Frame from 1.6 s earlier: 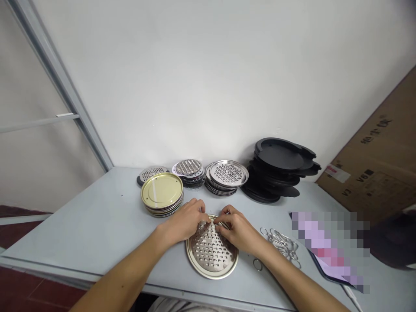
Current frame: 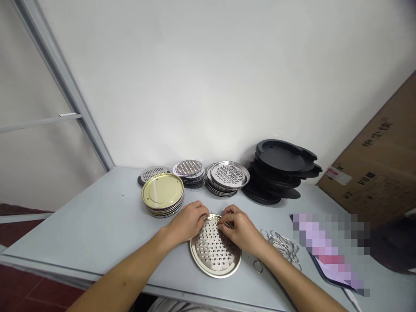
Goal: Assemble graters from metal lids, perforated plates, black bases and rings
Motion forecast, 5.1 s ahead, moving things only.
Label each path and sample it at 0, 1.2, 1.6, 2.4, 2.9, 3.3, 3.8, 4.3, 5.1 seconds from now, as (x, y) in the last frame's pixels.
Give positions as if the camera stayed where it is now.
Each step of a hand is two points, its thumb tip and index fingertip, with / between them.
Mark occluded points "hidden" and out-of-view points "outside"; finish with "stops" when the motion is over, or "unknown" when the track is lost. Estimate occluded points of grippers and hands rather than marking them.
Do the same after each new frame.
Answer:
silver slotted grater lid: (230, 174) (230, 174) (230, 174) (230, 176) (231, 169) (228, 195) (224, 204) (221, 231) (216, 234)
left hand: (202, 216)/(210, 219) (202, 217)/(211, 218) (203, 216)/(211, 219) (203, 217)/(211, 219) (203, 215)/(210, 217) (202, 212)/(207, 213) (202, 200)/(205, 202) (210, 210)/(210, 203) (208, 213)/(206, 210)
right hand: (222, 225)/(217, 227) (229, 199)/(225, 198) (238, 190)/(233, 183) (240, 190)/(234, 186) (242, 193)/(238, 188) (247, 206)/(249, 202) (252, 203)/(252, 197) (232, 206)/(231, 212) (225, 210)/(228, 217)

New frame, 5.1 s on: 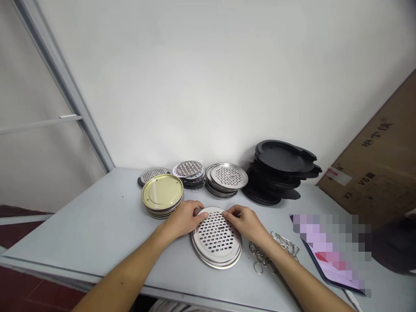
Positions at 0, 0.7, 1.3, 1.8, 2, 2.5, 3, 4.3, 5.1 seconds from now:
left hand: (207, 214)/(206, 211) (208, 215)/(206, 212) (209, 227)/(205, 214) (211, 256)/(217, 212) (212, 256)/(217, 213) (212, 256)/(218, 214) (212, 257)/(219, 214) (215, 241)/(218, 215) (215, 241)/(218, 215)
right hand: (225, 211)/(228, 218) (229, 218)/(230, 221) (229, 237)/(224, 212) (234, 256)/(222, 212) (234, 256)/(222, 212) (233, 256)/(220, 213) (232, 256)/(220, 214) (281, 179)/(286, 170) (268, 175)/(273, 163)

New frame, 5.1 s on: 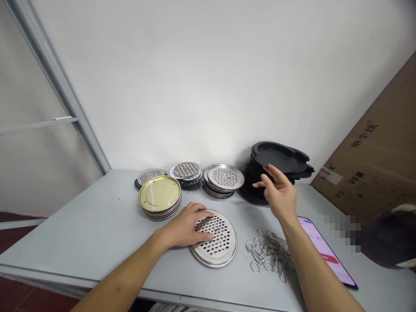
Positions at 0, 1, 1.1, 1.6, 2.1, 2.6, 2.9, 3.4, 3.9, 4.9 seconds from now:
silver slotted grater lid: (213, 237) (213, 237) (213, 237) (213, 237) (213, 237) (213, 237) (213, 237) (214, 245) (216, 243) (259, 242)
black plastic base: (280, 158) (262, 163) (253, 168) (215, 194) (209, 209) (209, 218) (209, 227) (209, 227) (208, 225) (205, 216)
left hand: (213, 242)/(215, 215) (211, 225)/(213, 210) (208, 211)/(210, 205) (181, 184)/(198, 182) (197, 195)/(200, 185) (198, 205)/(203, 193) (198, 214)/(205, 206) (199, 215)/(204, 209) (198, 212)/(203, 206) (197, 203)/(199, 200)
right hand: (263, 176)/(268, 164) (267, 190)/(267, 186) (262, 196)/(262, 192) (235, 220)/(232, 218) (241, 204)/(238, 201) (232, 218)/(229, 222) (230, 223)/(229, 224) (227, 224)/(231, 230) (232, 222)/(228, 219) (252, 205)/(257, 216)

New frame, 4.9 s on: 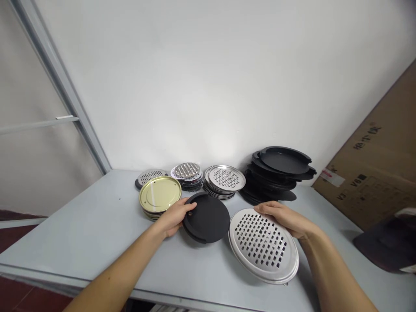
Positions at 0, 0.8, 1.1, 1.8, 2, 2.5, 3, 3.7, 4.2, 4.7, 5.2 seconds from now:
silver slotted grater lid: (263, 244) (226, 225) (224, 222) (220, 222) stops
black plastic base: (205, 218) (205, 222) (207, 224) (209, 225) (210, 225) (212, 226) (213, 230) stops
left hand: (198, 204)/(200, 201) (201, 206)/(201, 198) (202, 206)/(203, 199) (207, 216)/(207, 201) (207, 216)/(207, 201) (206, 217)/(209, 203) (208, 223)/(211, 205) (209, 223)/(211, 205) (207, 220)/(210, 204) (208, 222)/(210, 202) (210, 218)/(213, 209)
right hand: (254, 207)/(258, 217) (239, 210)/(239, 216) (237, 211)/(238, 215) (235, 218)/(226, 218) (235, 218)/(227, 220) (234, 220)/(226, 224) (233, 222)/(228, 225) (231, 221)/(228, 226) (236, 217)/(227, 220) (235, 219)/(227, 221) (235, 211)/(225, 203)

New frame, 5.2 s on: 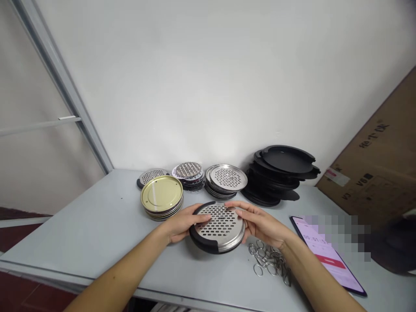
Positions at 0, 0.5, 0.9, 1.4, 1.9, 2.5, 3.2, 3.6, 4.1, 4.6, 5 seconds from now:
silver slotted grater lid: (218, 224) (217, 229) (209, 225) hidden hidden hidden hidden hidden hidden hidden hidden
black plastic base: (214, 231) (217, 237) (219, 243) (215, 246) (216, 252) stops
left hand: (211, 218)/(215, 209) (215, 222)/(224, 224) (218, 237)/(231, 252) (212, 219)/(216, 206) (214, 221)/(216, 217) (211, 219)/(212, 220) (210, 219)/(210, 221) (210, 218)/(210, 221) (211, 218)/(212, 216) (255, 256)/(253, 251) (258, 260)/(259, 257)
right hand: (237, 211)/(227, 203) (238, 233)/(225, 207) (235, 226)/(237, 230) (230, 222)/(244, 234) (229, 229)/(243, 243) (227, 229)/(242, 239) (240, 231)/(241, 233) (259, 244)/(247, 237) (254, 235)/(245, 234) (254, 232)/(247, 235) (254, 232)/(246, 232)

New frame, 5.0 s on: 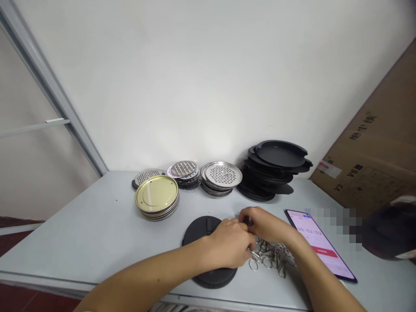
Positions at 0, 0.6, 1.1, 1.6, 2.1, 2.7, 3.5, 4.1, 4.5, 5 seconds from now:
small metal ring: hidden hidden (254, 243) (222, 220) (212, 216) (215, 214) (220, 220) (215, 219) (213, 216) (214, 214)
left hand: (253, 255)/(254, 252) (252, 255)/(249, 249) (252, 245)/(254, 245) (221, 216)/(226, 221) (213, 216)/(214, 217) (216, 213)/(217, 222) (219, 220)/(220, 228) (218, 219)/(212, 218) (216, 215)/(213, 213) (216, 212)/(214, 214)
right hand: (248, 227)/(241, 228) (251, 232)/(243, 232) (253, 232)/(252, 235) (250, 236)/(245, 234) (237, 225)/(236, 226) (218, 214)/(211, 213) (220, 213)/(220, 215) (214, 218)/(210, 221) (214, 219)/(209, 217) (215, 219)/(211, 226)

